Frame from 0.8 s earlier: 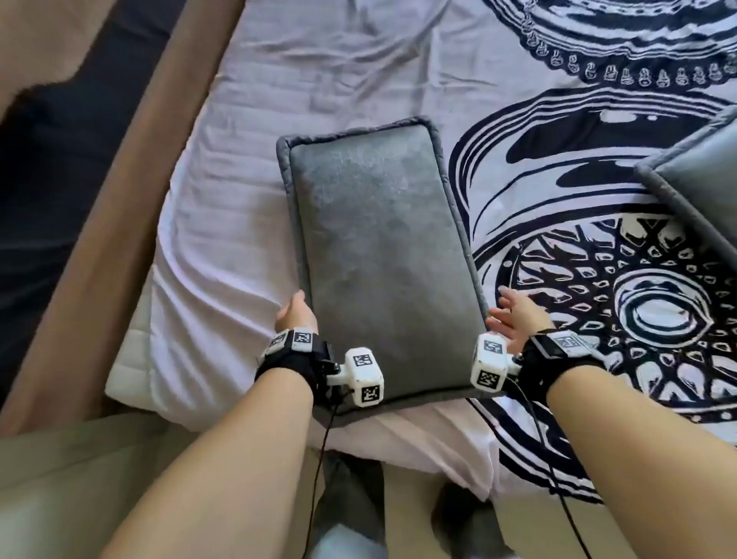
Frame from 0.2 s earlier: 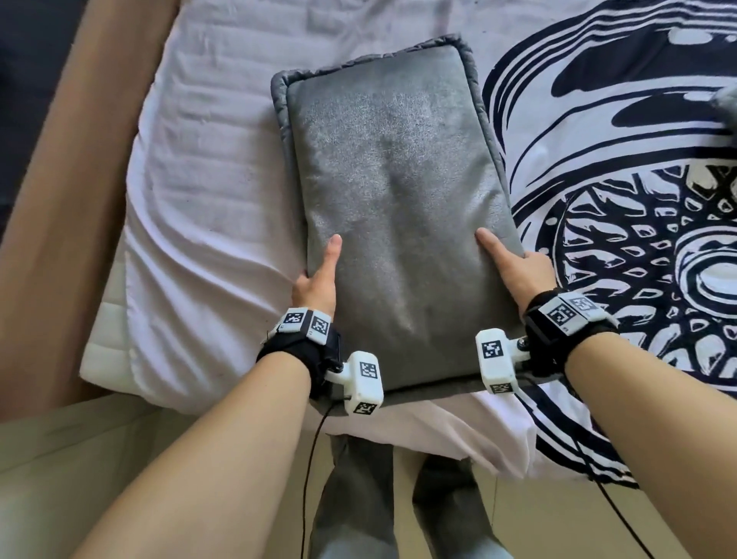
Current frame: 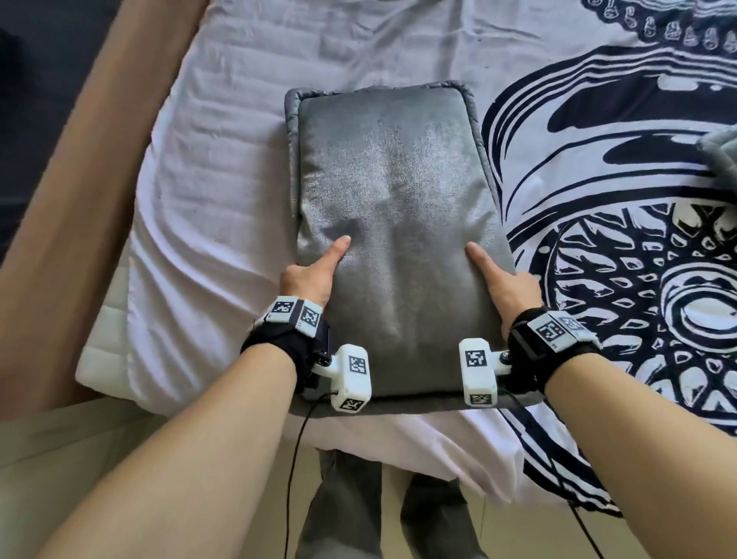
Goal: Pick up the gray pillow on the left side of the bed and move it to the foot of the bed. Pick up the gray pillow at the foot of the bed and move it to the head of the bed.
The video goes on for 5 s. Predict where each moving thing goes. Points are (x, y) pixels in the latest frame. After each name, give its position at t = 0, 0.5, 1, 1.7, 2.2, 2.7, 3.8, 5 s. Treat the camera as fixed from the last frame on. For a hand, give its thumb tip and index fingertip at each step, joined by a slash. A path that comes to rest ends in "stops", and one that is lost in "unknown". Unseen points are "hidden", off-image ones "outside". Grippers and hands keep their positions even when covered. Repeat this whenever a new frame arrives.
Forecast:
gray rectangular pillow: (401, 236) (340, 154) (245, 116) (231, 104) (231, 104) (231, 104) (231, 104) hidden
left hand: (344, 234)/(317, 264) (253, 100)/(224, 121) (94, 48)/(80, 51) (230, 88)/(251, 113) (469, 113)/(472, 151) outside outside outside
right hand: (468, 241)/(479, 268) (385, 160)/(404, 178) (259, 135)/(303, 131) (377, 121)/(380, 141) (701, 199)/(653, 221) outside unknown

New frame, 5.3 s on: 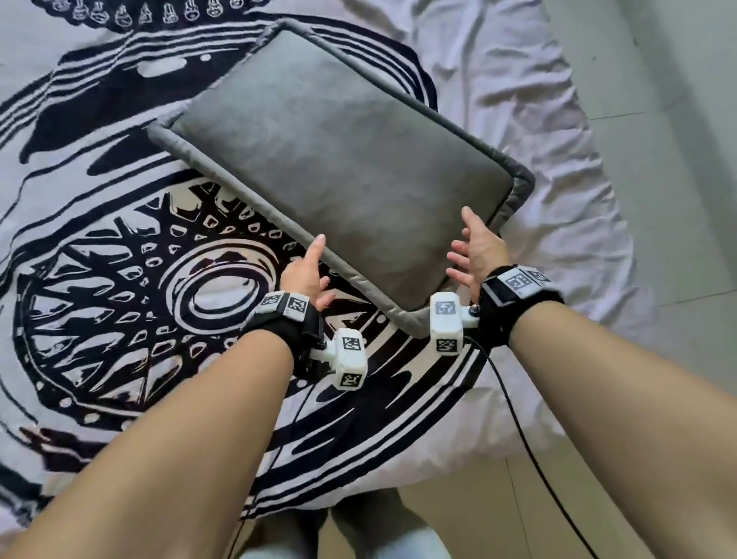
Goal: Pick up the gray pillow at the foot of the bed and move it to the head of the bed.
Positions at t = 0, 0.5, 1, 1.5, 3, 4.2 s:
gray rectangular pillow: (343, 169) (336, 194) (283, 284) (283, 302) hidden outside
left hand: (322, 234)/(319, 253) (326, 287)/(326, 279) (192, 389)/(199, 388) (167, 303)/(179, 335) unknown
right hand: (457, 205)/(451, 230) (458, 199)/(463, 218) (346, 264)/(370, 270) (315, 262)/(355, 278) unknown

